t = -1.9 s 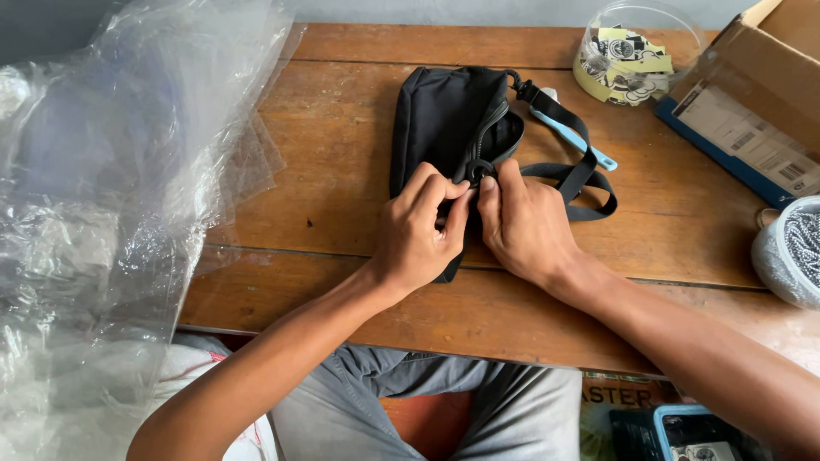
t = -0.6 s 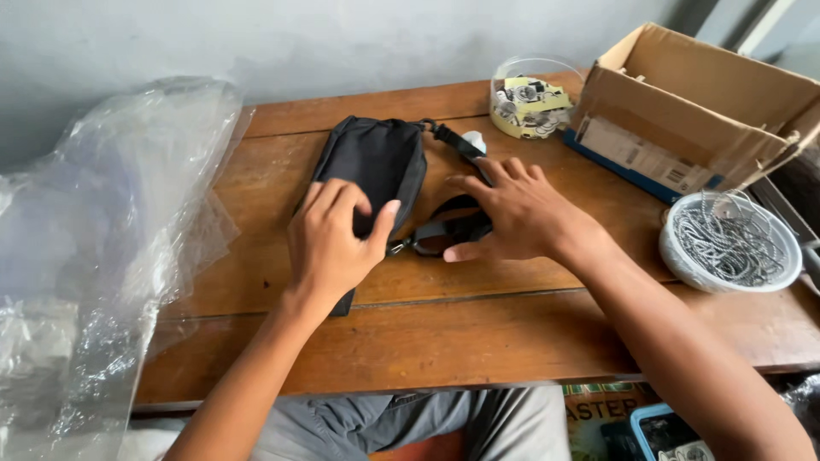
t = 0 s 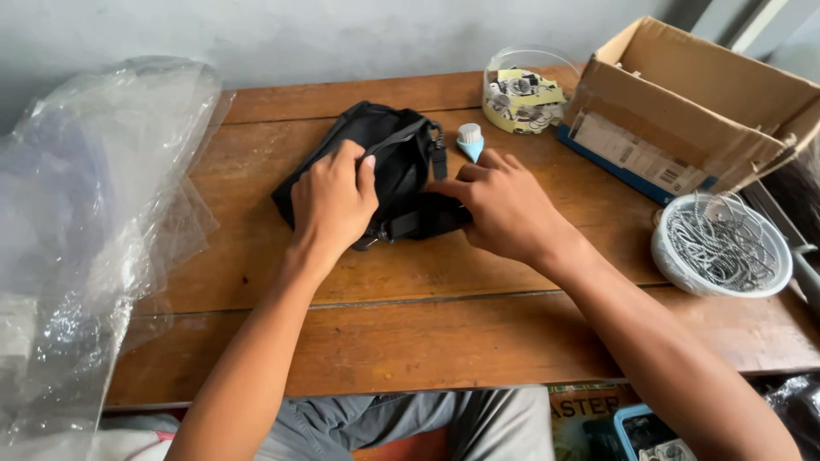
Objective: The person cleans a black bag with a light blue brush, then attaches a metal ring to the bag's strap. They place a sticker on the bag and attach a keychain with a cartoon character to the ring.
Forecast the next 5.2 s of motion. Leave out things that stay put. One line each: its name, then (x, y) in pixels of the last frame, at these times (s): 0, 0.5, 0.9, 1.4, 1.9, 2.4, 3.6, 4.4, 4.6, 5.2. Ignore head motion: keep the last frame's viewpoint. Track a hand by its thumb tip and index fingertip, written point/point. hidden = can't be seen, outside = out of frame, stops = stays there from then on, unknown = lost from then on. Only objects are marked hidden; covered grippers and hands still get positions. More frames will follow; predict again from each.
black pouch bag with anime print: (365, 166) (410, 155) (443, 178) (435, 180) (424, 176) (424, 185) (423, 192) (425, 202) (425, 207) (417, 218)
black shoulder strap: (433, 215) (427, 256) (426, 254) (425, 251) (421, 239) hidden hidden hidden hidden hidden
left hand: (369, 164)/(361, 161) (402, 181)/(410, 175) (448, 230)/(431, 201) (401, 222)/(414, 181) (370, 202)/(388, 182) (399, 217)/(397, 191) (382, 215)/(391, 195) (418, 262)/(421, 219) (416, 204)/(425, 193) (430, 240)/(407, 175)
right hand: (465, 222)/(435, 188) (440, 227)/(432, 193) (415, 228)/(439, 204) (428, 237)/(424, 208) (424, 217)/(426, 194) (414, 221)/(431, 207) (428, 231)/(438, 232) (421, 248)/(424, 242) (418, 260)/(423, 251) (430, 228)/(418, 181)

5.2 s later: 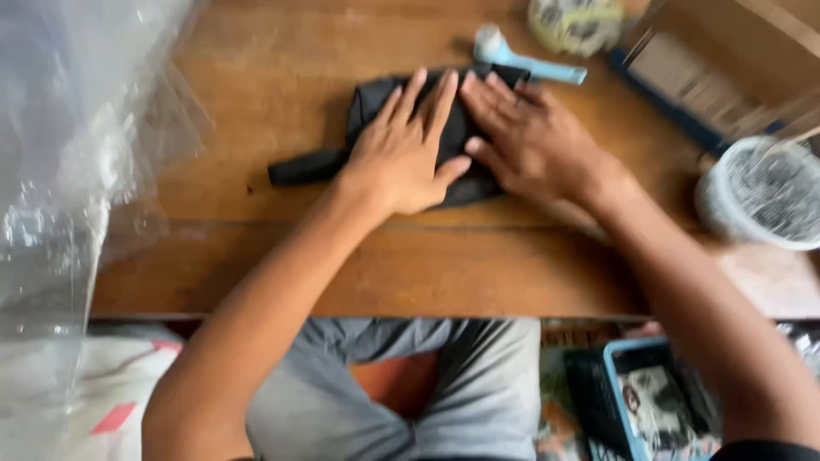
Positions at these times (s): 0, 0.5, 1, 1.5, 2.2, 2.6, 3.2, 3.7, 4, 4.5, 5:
black pouch bag with anime print: (448, 134) (446, 135) (428, 153) (410, 141) (349, 90) (337, 71) (329, 69) (329, 69) (323, 69) (361, 62) (363, 39)
left hand: (466, 160)/(450, 78) (468, 167)/(462, 91) (422, 241)/(418, 162) (360, 103)/(360, 79) (425, 184)/(406, 99) (399, 160)/(403, 95) (502, 167)/(467, 167) (477, 126)/(457, 109) (423, 126)/(389, 62) (429, 126)/(426, 67) (393, 111)/(426, 55)
right hand: (472, 145)/(466, 86) (470, 154)/(467, 89) (485, 245)/(455, 152) (503, 138)/(536, 77) (480, 150)/(495, 83) (471, 173)/(476, 126) (578, 55)/(580, 22) outside outside outside outside

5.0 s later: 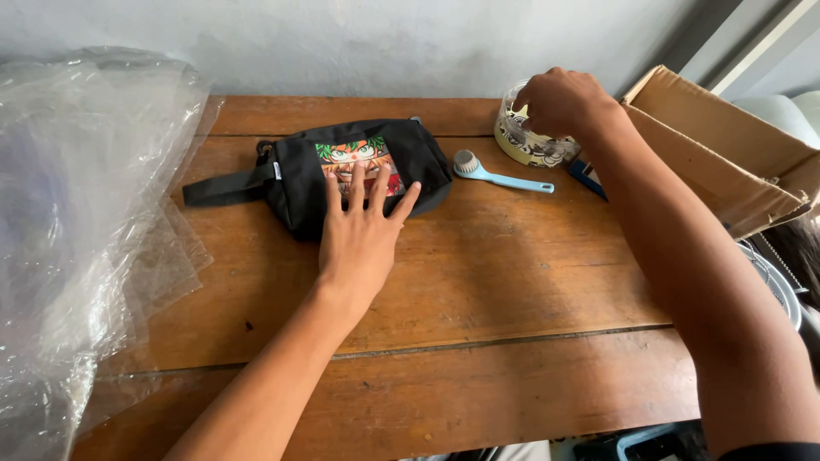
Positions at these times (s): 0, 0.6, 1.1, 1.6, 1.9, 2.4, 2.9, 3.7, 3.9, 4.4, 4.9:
black pouch bag with anime print: (359, 173) (352, 168) (359, 173) (364, 200) (381, 207) (382, 207) (381, 202) (361, 203) stops
light blue brush: (500, 177) (490, 174) (481, 171) (458, 194) (476, 171) (472, 178) (502, 158) (507, 191) stops
left hand: (389, 232)/(417, 184) (407, 221)/(388, 175) (394, 235)/(371, 173) (412, 253)/(410, 217) (391, 253)/(390, 212) (392, 262)/(366, 200) (387, 262)/(366, 206) (522, 337)/(508, 293) (512, 316)/(496, 286) (503, 316)/(488, 291) (631, 361)/(609, 281)
right hand: (527, 126)/(514, 110) (409, 177)/(395, 152) (469, 184)/(474, 137) (471, 192)/(457, 184) (492, 174)/(488, 172) (481, 181)/(476, 175) (511, 169)/(507, 158) (728, 88)/(720, 93) (687, 156)/(702, 157) (747, 139)/(729, 156) (788, 298)/(771, 289)

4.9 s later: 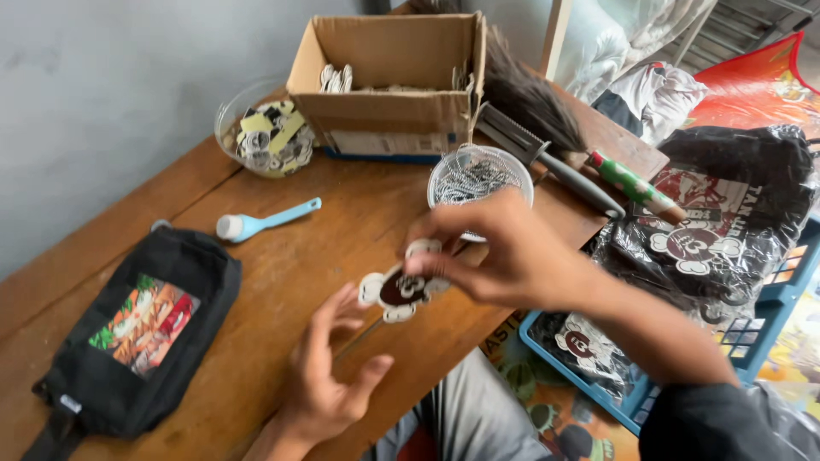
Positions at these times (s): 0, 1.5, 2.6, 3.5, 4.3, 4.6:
cartoon skull and crossbones tag: (405, 284) (251, 323) (233, 327) (237, 316) (225, 327) (224, 325)
metal ball chain: hidden (277, 254) (250, 304) (231, 335) (240, 296) (239, 294)
left hand: (384, 358)/(347, 288) (256, 311)/(221, 323) (220, 318)/(169, 294) (228, 317)/(203, 289) (189, 329)/(215, 291) (188, 330)/(215, 292)
right hand: (406, 273)/(405, 262) (264, 272)/(298, 268) (257, 301)/(255, 296) (225, 325)/(219, 329) (245, 294)/(231, 283) (248, 284)/(251, 292)

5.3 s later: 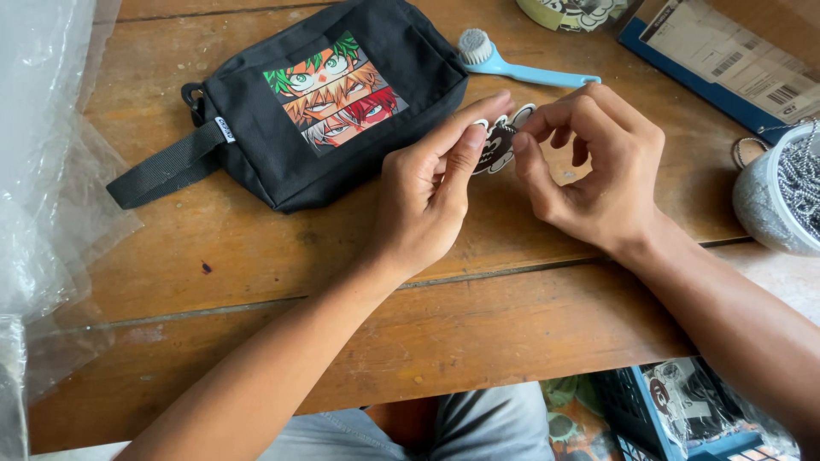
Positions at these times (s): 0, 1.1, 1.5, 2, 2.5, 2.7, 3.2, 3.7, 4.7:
cartoon skull and crossbones tag: (497, 141) (498, 138) (500, 136) (507, 136) (515, 132) (505, 151) (522, 115) (477, 140) (512, 167)
metal ball chain: (511, 129) (520, 128) (519, 135) (518, 133) (518, 126) (517, 123) (517, 116) (489, 120) (541, 110)
left hand: (477, 133)/(507, 100) (492, 141)/(513, 98) (493, 140)/(512, 99) (501, 143)/(520, 104) (511, 151)/(532, 108) (486, 140)/(523, 109) (501, 148)/(521, 90) (451, 106)/(462, 73) (272, 31)/(209, 13)
right hand: (524, 132)/(532, 143) (531, 132)/(547, 152) (529, 137)/(541, 156) (526, 133)/(540, 149) (528, 128)/(539, 143) (524, 127)/(536, 140) (521, 128)/(536, 119) (517, 136)/(510, 132) (543, 115)/(535, 124)

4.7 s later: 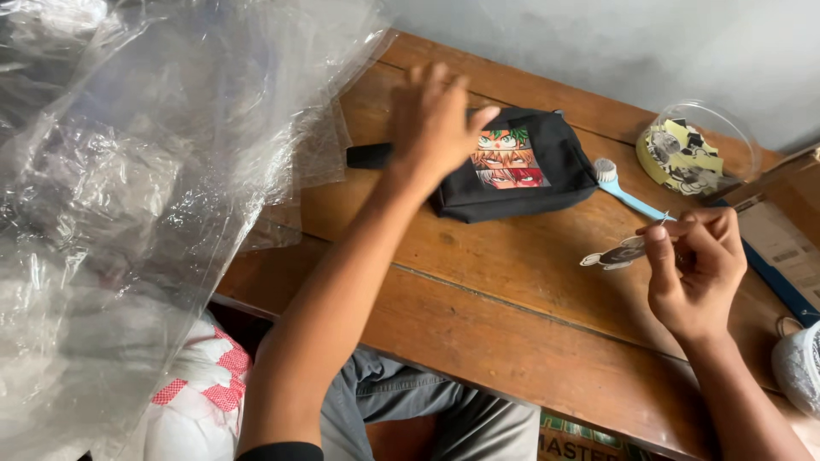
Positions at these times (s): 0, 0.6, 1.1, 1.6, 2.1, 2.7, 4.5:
black pouch bag with anime print: (502, 161) (516, 109) (535, 164) (530, 165) (502, 161) (509, 162) (499, 199)
cartoon skull and crossbones tag: (619, 254) (640, 271) (637, 272) (618, 282) (596, 294) (588, 288) (583, 285)
metal ball chain: (656, 224) (665, 221) (652, 220) (615, 232) (581, 241) stops
left hand: (496, 110)/(461, 86) (492, 89)/(480, 70) (491, 199)/(511, 147) (550, 224)/(565, 147) (569, 214)/(575, 204) (561, 198)/(563, 192) (567, 224)/(565, 226)
right hand: (658, 227)/(646, 232) (668, 223)/(655, 225) (652, 223)/(648, 224) (623, 238)/(618, 233) (587, 253)/(585, 245) (587, 242)/(584, 240) (588, 239)/(584, 235)

